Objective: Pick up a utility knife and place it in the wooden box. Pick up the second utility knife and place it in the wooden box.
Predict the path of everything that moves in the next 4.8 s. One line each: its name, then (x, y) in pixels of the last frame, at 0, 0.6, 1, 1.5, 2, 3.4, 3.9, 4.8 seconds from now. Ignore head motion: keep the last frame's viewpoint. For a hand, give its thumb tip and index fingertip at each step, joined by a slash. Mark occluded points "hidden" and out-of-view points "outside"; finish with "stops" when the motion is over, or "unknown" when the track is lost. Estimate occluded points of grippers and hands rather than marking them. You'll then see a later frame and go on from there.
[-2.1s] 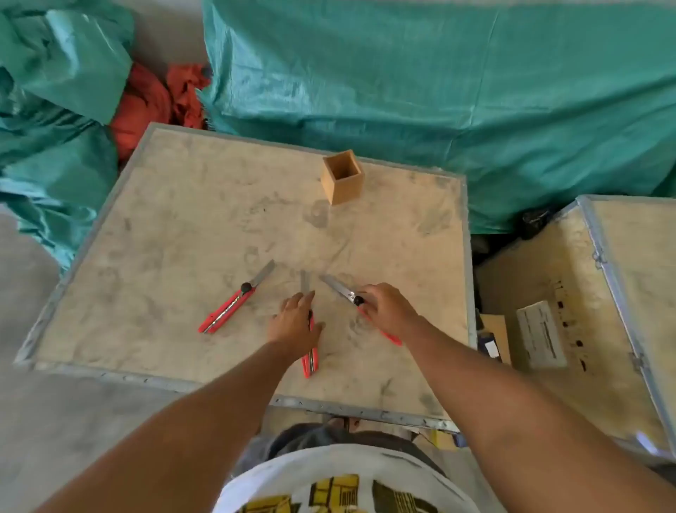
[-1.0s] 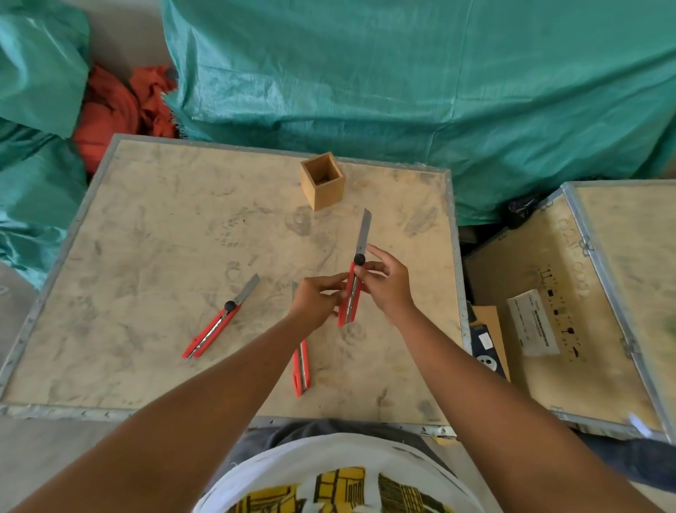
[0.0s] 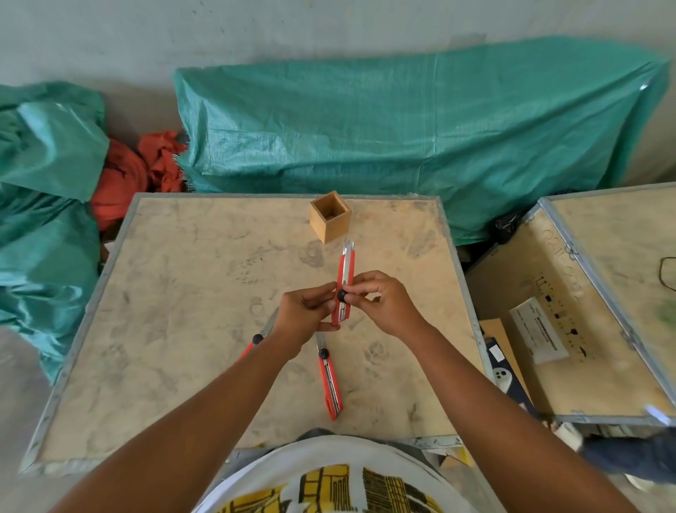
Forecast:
red utility knife: (344, 282) (356, 284) (373, 287) (359, 263) (346, 178) (336, 199) stops
red utility knife: (328, 376) (328, 376) (328, 376) (328, 376) (328, 376) (328, 376) (327, 374) (326, 325)
left hand: (333, 307)/(335, 289) (347, 307)/(350, 289) (362, 313)/(363, 294) (350, 291)/(350, 273) (330, 209)/(313, 186) (324, 269)/(304, 244) (327, 393)/(312, 372) (326, 352)/(323, 324)
right hand: (346, 299)/(342, 287) (355, 308)/(355, 292) (370, 313)/(370, 299) (366, 266)/(358, 248) (352, 185)/(345, 172) (345, 271)/(338, 260) (328, 364)/(322, 349) (331, 308)/(327, 297)

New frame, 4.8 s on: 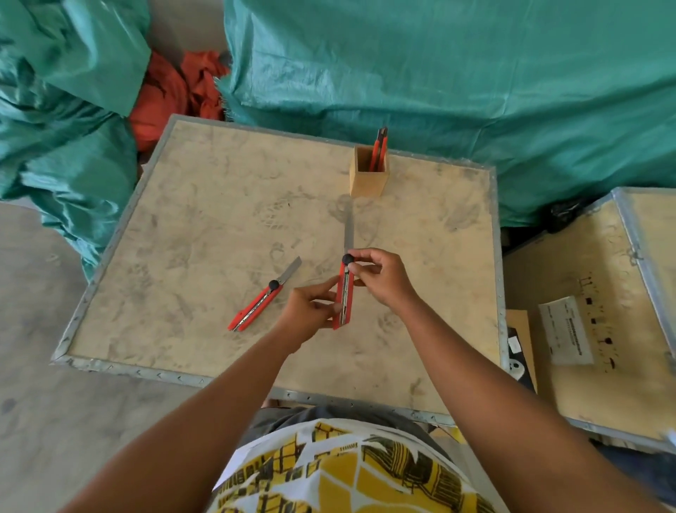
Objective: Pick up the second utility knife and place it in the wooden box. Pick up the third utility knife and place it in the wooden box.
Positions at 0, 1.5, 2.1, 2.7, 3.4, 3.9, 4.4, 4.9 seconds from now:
red utility knife: (344, 283) (351, 230) (359, 228) (364, 221) (387, 128) (368, 145) stops
left hand: (340, 310)/(341, 282) (337, 252)/(343, 234) (343, 255)/(350, 235) (348, 246)/(357, 225) (359, 149)/(359, 126) (366, 176)/(353, 143) (363, 169)/(355, 143) (288, 218)/(283, 200)
right hand: (353, 268)/(350, 256) (354, 257)/(347, 238) (348, 264)/(357, 241) (360, 236)/(361, 222) (389, 136)/(387, 121) (376, 150)/(371, 140) (377, 155)/(380, 140) (314, 214)/(317, 204)

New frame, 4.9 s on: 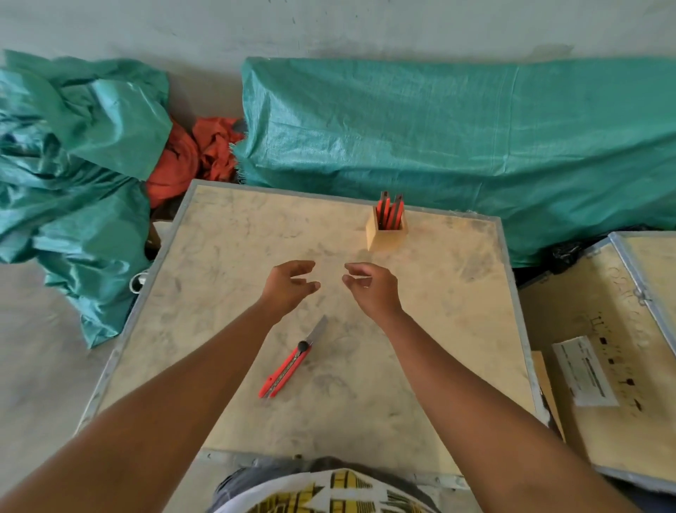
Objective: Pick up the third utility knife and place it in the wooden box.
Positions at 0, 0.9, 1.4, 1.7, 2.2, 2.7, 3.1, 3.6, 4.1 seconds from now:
red utility knife: (292, 363) (292, 370) (310, 342) (343, 325) (353, 285) (354, 275) (358, 273) (374, 264) (406, 193)
left hand: (320, 283)/(312, 264) (278, 384)/(293, 368) (301, 365)/(309, 336) (334, 350)/(342, 317) (349, 307)/(347, 275) (349, 297)/(348, 267) (354, 294)/(353, 263) (367, 283)/(369, 254) (388, 214)/(390, 192)
right hand: (345, 278)/(346, 267) (301, 358)/(303, 347) (321, 326)/(322, 316) (351, 303)/(350, 291) (361, 313)/(357, 299) (358, 303)/(354, 286) (361, 303)/(360, 284) (382, 274)/(376, 259) (413, 208)/(407, 195)

